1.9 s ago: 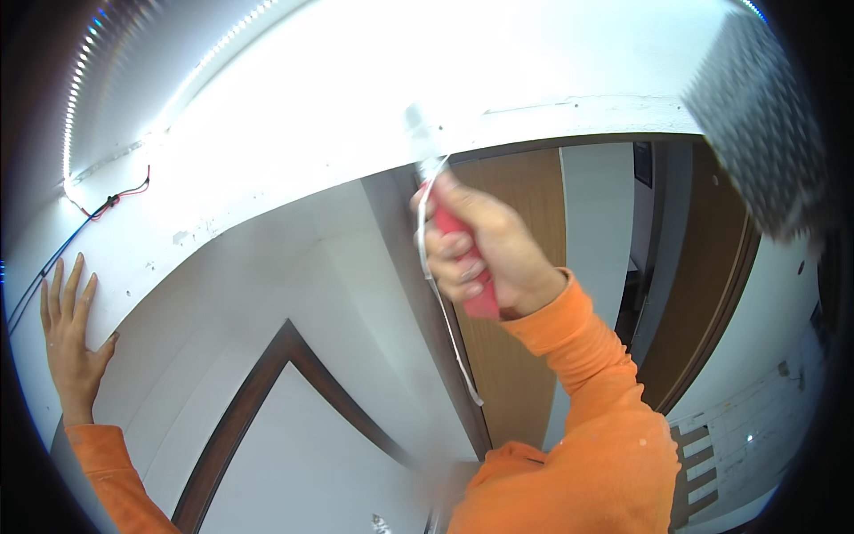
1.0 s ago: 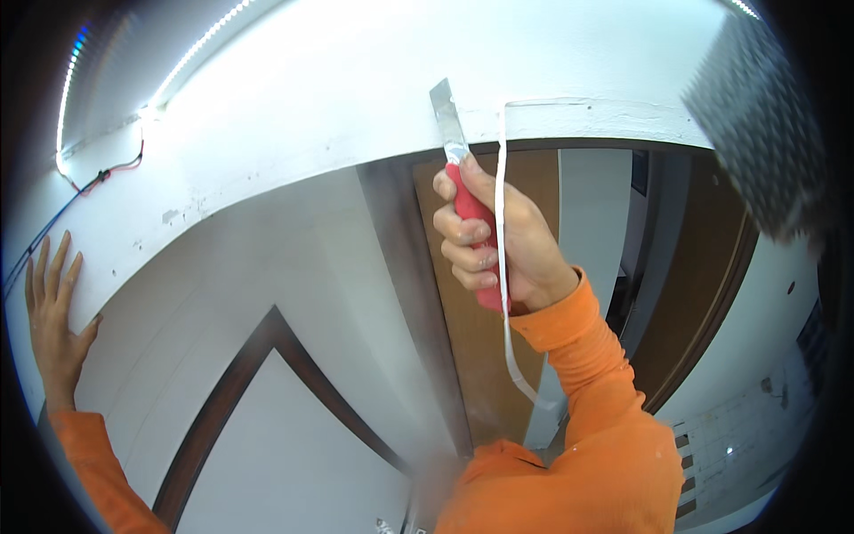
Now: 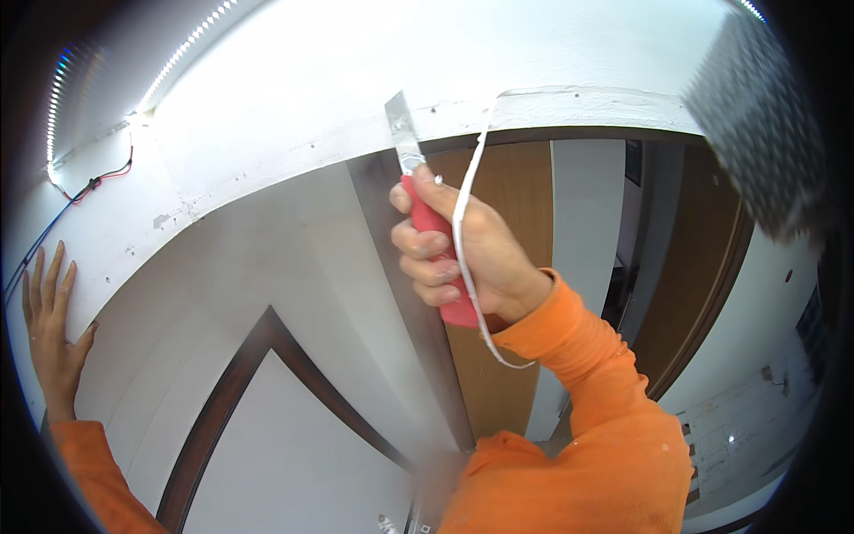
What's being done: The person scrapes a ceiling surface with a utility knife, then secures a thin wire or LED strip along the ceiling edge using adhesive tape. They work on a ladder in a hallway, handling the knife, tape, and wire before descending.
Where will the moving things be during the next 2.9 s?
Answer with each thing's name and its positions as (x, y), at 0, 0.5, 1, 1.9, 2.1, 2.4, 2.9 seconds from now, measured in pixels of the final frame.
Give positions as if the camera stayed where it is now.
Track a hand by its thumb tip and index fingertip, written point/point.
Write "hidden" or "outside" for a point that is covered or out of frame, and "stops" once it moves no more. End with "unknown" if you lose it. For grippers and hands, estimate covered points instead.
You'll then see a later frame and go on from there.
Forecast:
red utility knife: (426, 215) (428, 211) (530, 198) (519, 199) (578, 195) (538, 198) (523, 187)
strip of old white tape: (459, 247) (464, 256) (555, 267) (587, 305) (624, 389) (615, 391) (606, 396)
right hand: (423, 162)/(407, 212) (434, 162)/(415, 208) (536, 154)/(517, 191) (525, 145)/(507, 193) (591, 147)/(569, 186) (546, 149)/(523, 192) (535, 133)/(510, 176)

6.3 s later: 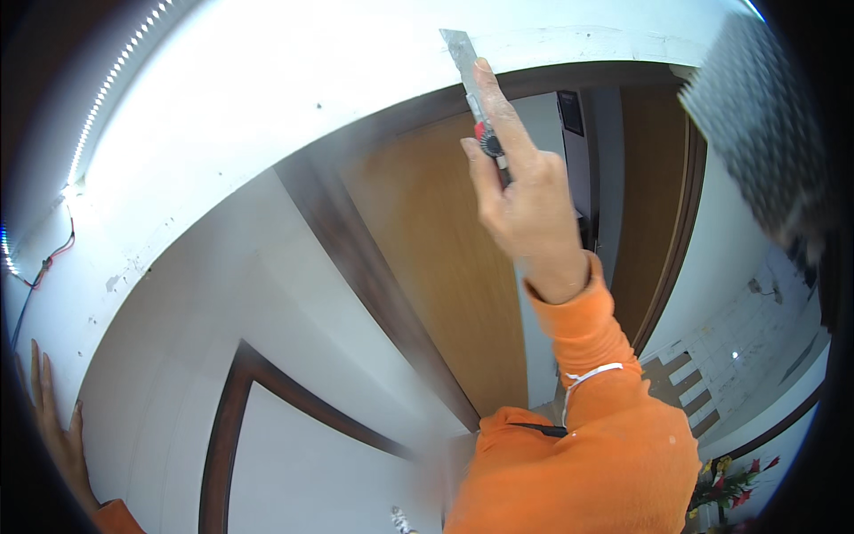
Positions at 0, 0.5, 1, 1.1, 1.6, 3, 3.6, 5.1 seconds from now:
red utility knife: (486, 129) (484, 154) (462, 119) (446, 129) (335, 191) (303, 368) (345, 520) outside
strip of old white tape: (580, 378) (600, 377) (560, 366) (540, 380) (490, 405) hidden hidden hidden
right hand: (485, 150)/(491, 67) (488, 164)/(482, 86) (443, 148)/(437, 69) (420, 158)/(414, 81) (339, 201)/(325, 125) (284, 370)/(283, 356) (353, 527)/(340, 521) outside

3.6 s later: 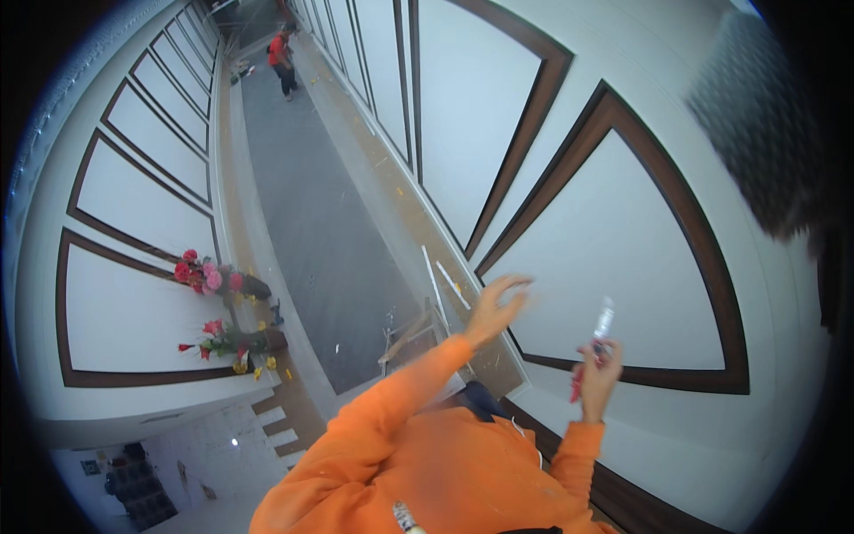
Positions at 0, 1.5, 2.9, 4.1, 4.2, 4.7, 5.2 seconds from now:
red utility knife: (595, 351) (401, 353) (415, 325) (458, 321) (476, 321) (644, 411) (606, 510)
left hand: (527, 296)/(531, 287) (386, 354)/(411, 341) (405, 328)/(421, 323) (445, 310)/(464, 311) (464, 305)/(484, 303) (753, 375)/(753, 361) unknown
right hand: (586, 348)/(598, 345) (401, 360)/(399, 346) (415, 335)/(410, 329) (454, 335)/(460, 323) (472, 333)/(481, 324) (638, 420)/(641, 418) (607, 511)/(607, 513)

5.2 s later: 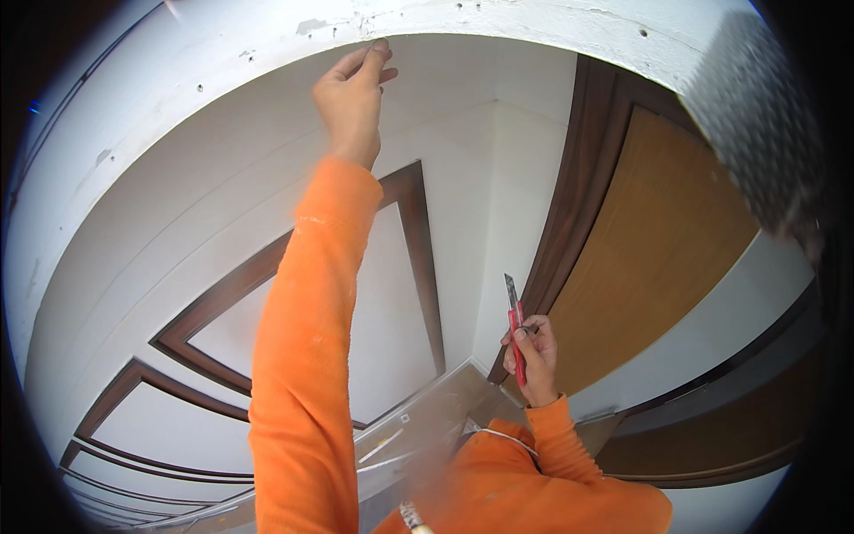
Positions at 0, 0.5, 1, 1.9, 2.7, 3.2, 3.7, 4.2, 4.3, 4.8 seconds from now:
red utility knife: (516, 331) (515, 212) (450, 87) (445, 46) (465, 107) (442, 58) (441, 45) (522, 142) (496, 138) (479, 43)
left hand: (387, 46)/(379, 50) (366, 47)/(367, 49) (372, 47)/(368, 48) (387, 45)/(386, 48) (376, 43)/(368, 45) (372, 46)/(365, 46) (376, 48)/(375, 46) (389, 34)/(382, 32) (390, 44)/(385, 46) (363, 51)/(361, 49)
right hand: (517, 331)/(523, 325) (504, 227)/(508, 205) (451, 104)/(450, 81) (451, 60)/(435, 26) (461, 103)/(469, 100) (437, 66)/(447, 56) (435, 45)/(438, 29) (519, 144)/(524, 137) (499, 144)/(508, 134) (475, 60)/outside

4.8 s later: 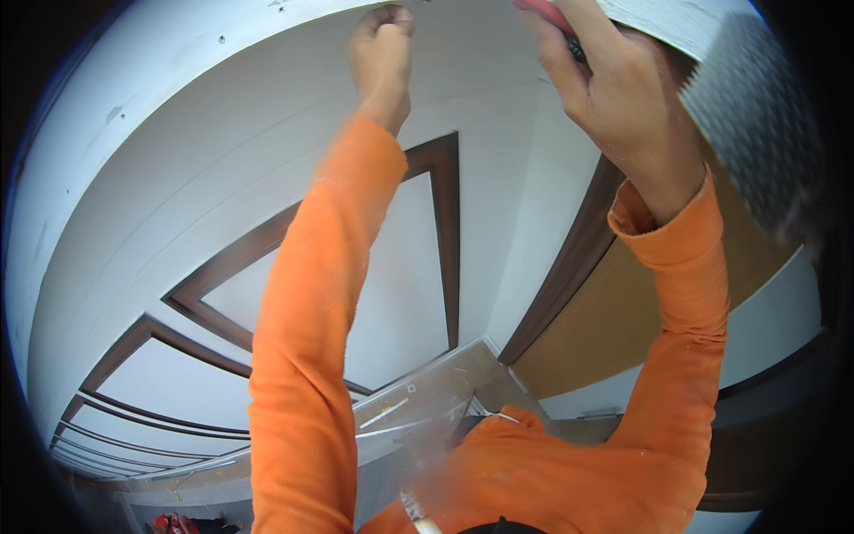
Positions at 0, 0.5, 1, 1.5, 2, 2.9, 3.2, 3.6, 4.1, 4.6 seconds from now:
red utility knife: (547, 16) (554, 27) (554, 28) (552, 25) (529, 11) (557, 23) (561, 26) (556, 125) (438, 430) (469, 461)
left hand: (411, 13)/(409, 11) (437, 13)/(438, 7) (409, 13)/(407, 4) (438, 29)/(435, 20) (433, 41)/(430, 33) (377, 19)/(375, 14) (510, 40)/(513, 25) (480, 303)/(478, 303) (413, 489)/(405, 489) (498, 498)/(498, 504)
right hand: (542, 34)/outside (549, 36)/outside (548, 33)/outside (552, 38)/outside (542, 31)/outside (542, 26)/outside (554, 42)/outside (534, 184)/(538, 126) (432, 450)/(423, 443) (461, 468)/(454, 471)

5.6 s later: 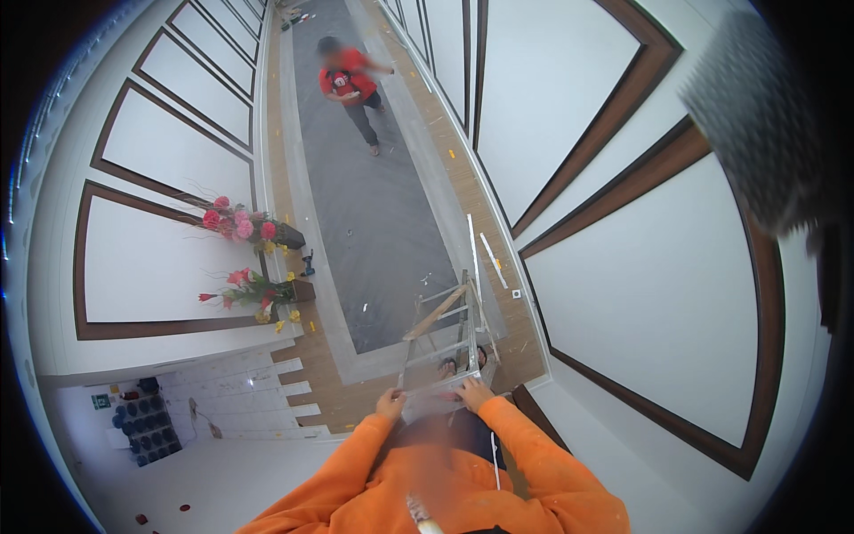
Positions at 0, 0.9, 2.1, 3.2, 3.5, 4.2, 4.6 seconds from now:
long thin length of adhesive tape: hidden hidden (453, 240) (458, 320) (492, 304) (646, 120) (824, 237)
left hand: (404, 393)/(401, 388) (445, 395)/(443, 387) (456, 377)/(453, 380) (460, 344)/(456, 333) (464, 386)/(478, 377) (389, 411)/(389, 414) (386, 397)/(396, 382)
right hand: (461, 401)/(456, 391) (473, 362)/(476, 359) (452, 267)/(469, 273) (451, 332)/(458, 326) (472, 319)/(471, 317) (677, 143)/(658, 142) unknown

